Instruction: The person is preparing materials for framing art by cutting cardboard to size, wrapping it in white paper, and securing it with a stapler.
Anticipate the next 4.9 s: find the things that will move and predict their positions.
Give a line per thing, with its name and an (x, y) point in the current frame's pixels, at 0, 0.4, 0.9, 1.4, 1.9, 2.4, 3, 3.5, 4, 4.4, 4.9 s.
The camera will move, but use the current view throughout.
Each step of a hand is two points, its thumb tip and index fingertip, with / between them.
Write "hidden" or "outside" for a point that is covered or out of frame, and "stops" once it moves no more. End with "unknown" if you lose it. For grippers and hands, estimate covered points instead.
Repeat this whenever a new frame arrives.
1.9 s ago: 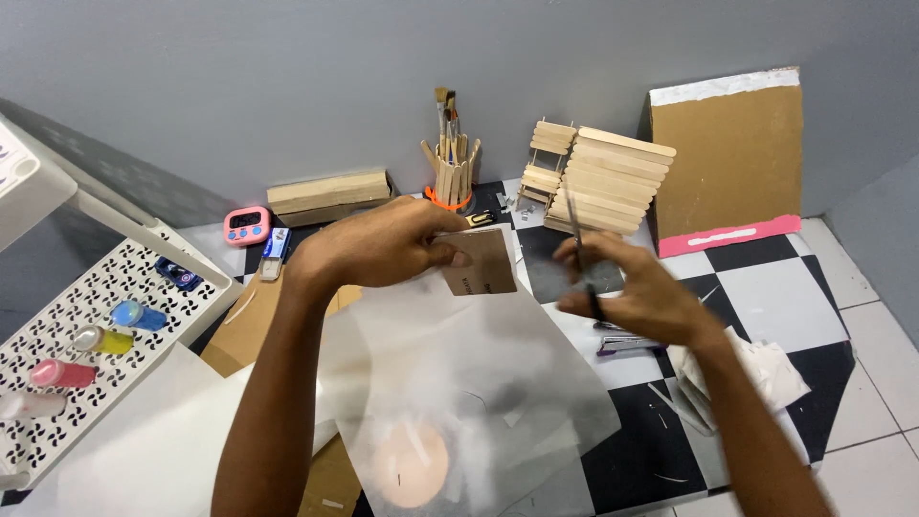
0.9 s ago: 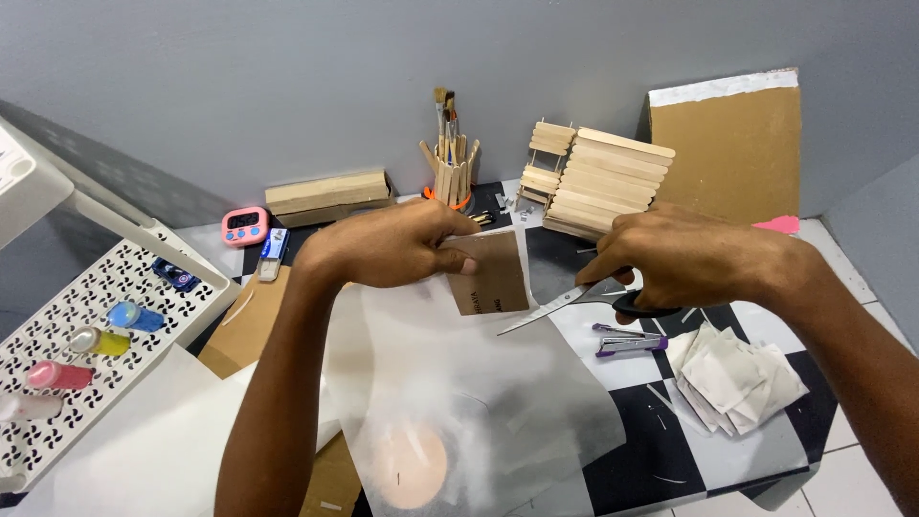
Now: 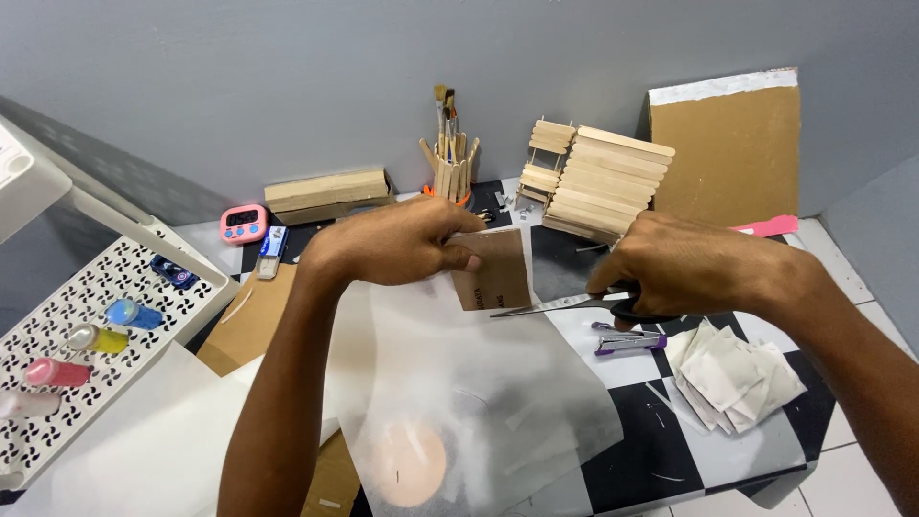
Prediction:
black-handled scissors: (583, 302) (572, 301) (562, 304) (559, 306) (557, 308) (563, 313) (533, 328) stops
small cardboard square with white paper backing: (492, 270) (495, 271) (500, 272) (504, 272) (505, 273) (512, 269) (529, 253) (533, 253) (532, 249) (539, 250) (547, 253)
left hand: (473, 261)/(435, 252) (475, 259)/(440, 256) (467, 255)/(490, 253) (469, 255)/(493, 250) (474, 257)/(500, 248) (481, 256)/(501, 252) (504, 249)/(516, 248) (509, 245)/(525, 237) (504, 243)/(523, 231) (521, 246)/(539, 232) (530, 247)/(549, 232)
right hand: (628, 313)/(652, 297) (600, 333)/(618, 312) (585, 349)/(607, 323) (577, 348)/(598, 320) (580, 347)/(594, 320) (579, 364)/(585, 335) (528, 362)/(524, 337) (526, 360)/(521, 330) (530, 357)/(528, 331) (529, 352)/(530, 330) (520, 349)/(520, 330)

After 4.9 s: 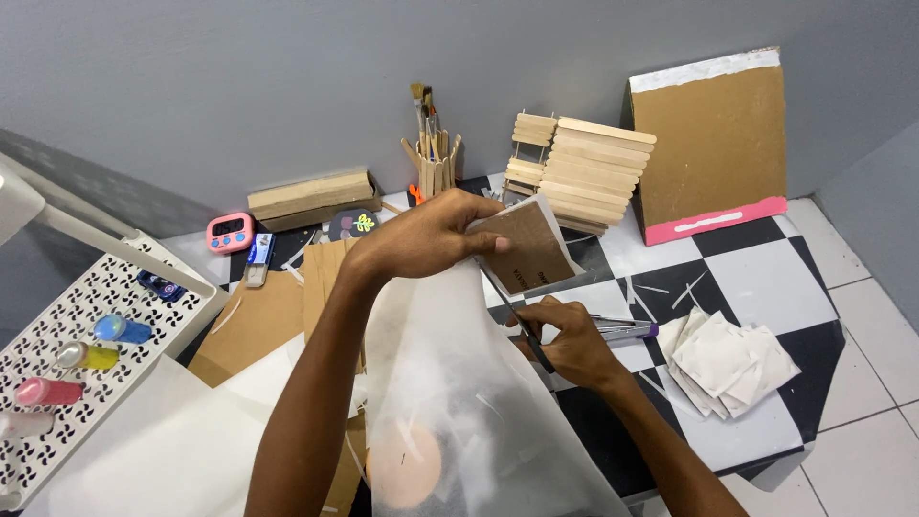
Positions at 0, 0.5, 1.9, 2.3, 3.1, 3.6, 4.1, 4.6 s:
small cardboard square with white paper backing: (526, 248) (528, 251) (529, 244) (533, 248) (499, 241) (465, 272) (464, 288) (451, 316)
large translucent white paper sheet: (465, 399) (461, 399) (462, 401) (467, 401) (488, 410) stops
left hand: (507, 244)/(528, 228) (512, 247)/(531, 228) (516, 243)/(533, 243) (530, 249)/(541, 250) (475, 241)/(485, 231) (446, 277)/(458, 263) (443, 320)/(443, 291) (441, 335)/(456, 331)
right hand: (507, 346)/(507, 326) (500, 350)/(502, 325) (493, 341)/(500, 317) (494, 337)/(501, 315) (542, 339)/(525, 306) (496, 336)/(495, 295) (473, 323)/(475, 327) (488, 328)/(495, 302)

